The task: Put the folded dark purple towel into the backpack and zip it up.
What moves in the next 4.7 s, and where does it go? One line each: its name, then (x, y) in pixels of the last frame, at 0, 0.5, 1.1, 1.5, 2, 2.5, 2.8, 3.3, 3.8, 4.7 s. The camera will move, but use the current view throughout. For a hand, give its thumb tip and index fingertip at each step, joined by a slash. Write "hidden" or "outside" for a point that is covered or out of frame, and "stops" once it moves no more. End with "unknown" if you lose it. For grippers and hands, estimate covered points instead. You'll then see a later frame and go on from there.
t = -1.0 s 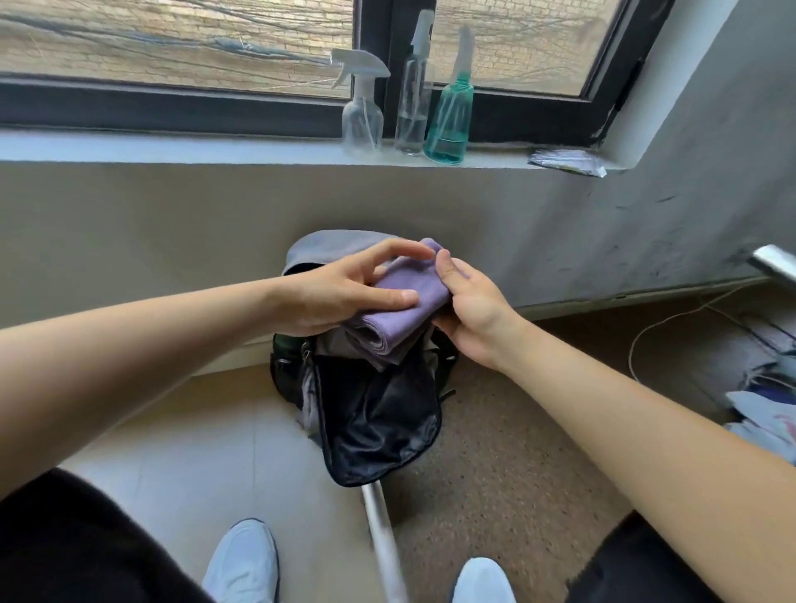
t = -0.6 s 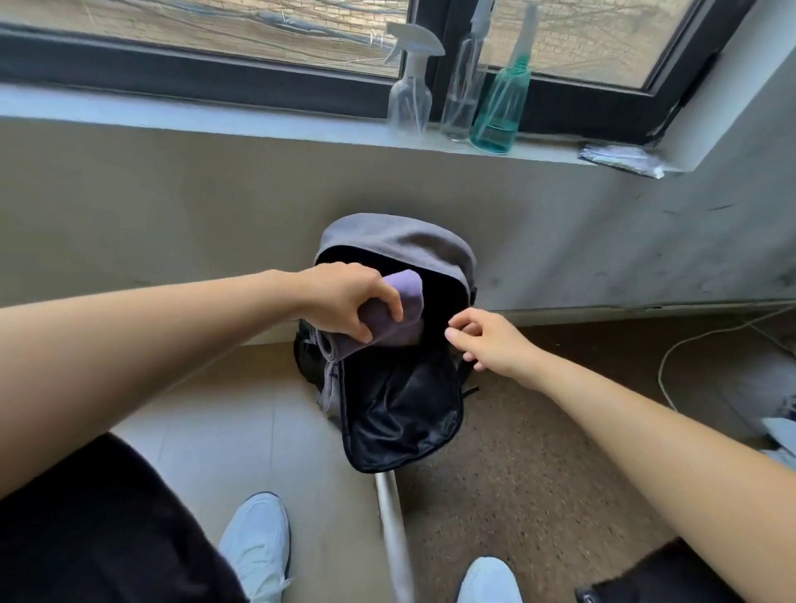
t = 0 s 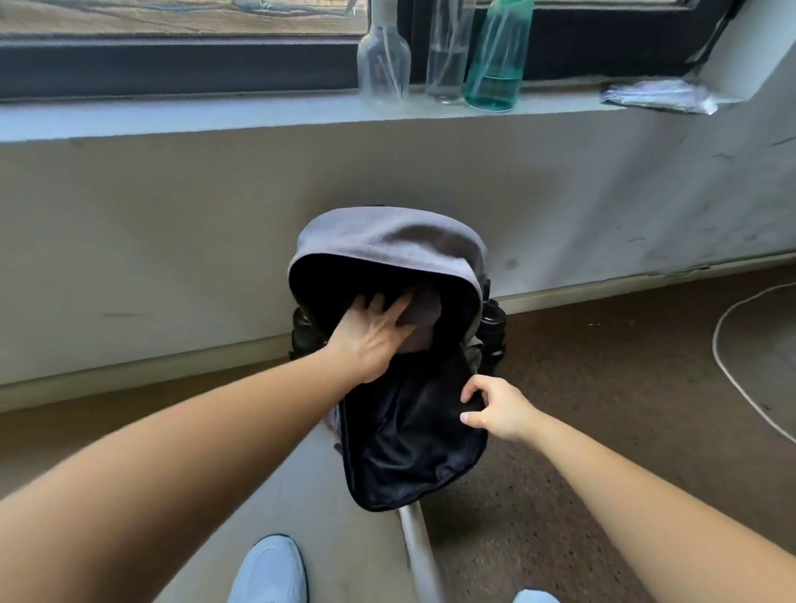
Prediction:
folded purple towel: (413, 318) (400, 335) hidden hidden hidden hidden hidden hidden hidden hidden
gray and black backpack: (396, 346) (394, 340) (397, 327) (404, 327) (409, 319) (408, 316) (410, 318) (413, 321) (418, 325) (426, 329)
left hand: (385, 341)/(416, 321) (423, 370)/(425, 340) (427, 343)/(402, 363) (394, 307)/(394, 301) (395, 229)/(391, 230) (381, 233)/(380, 231) (382, 233)/(382, 233) (384, 235)/(385, 236) (436, 246)/(429, 223) (464, 214)/(453, 236)
right hand: (463, 417)/(466, 405) (478, 420)/(469, 397) (471, 322)/(469, 309) (494, 289)/(485, 282) (482, 340)/(491, 333) (476, 325)/(475, 331) (484, 329)/(485, 329) (507, 309)/(501, 322) (467, 234)/(471, 260) (494, 267)/(489, 258)

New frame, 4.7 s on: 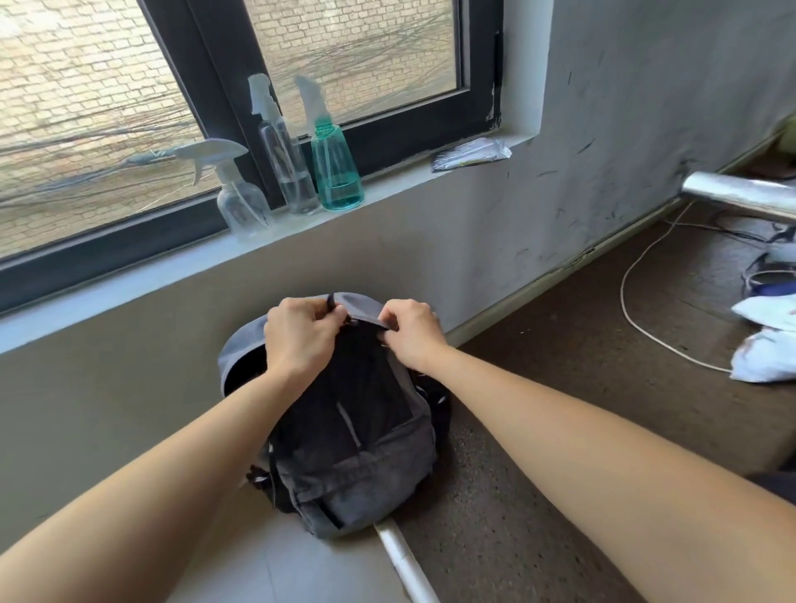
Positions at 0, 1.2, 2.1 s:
left hand: (339, 305)/(337, 325) (219, 416)/(220, 424) (259, 485)/(249, 493)
right hand: (388, 333)/(382, 327) (297, 336)/(294, 334) (312, 334)/(305, 335)

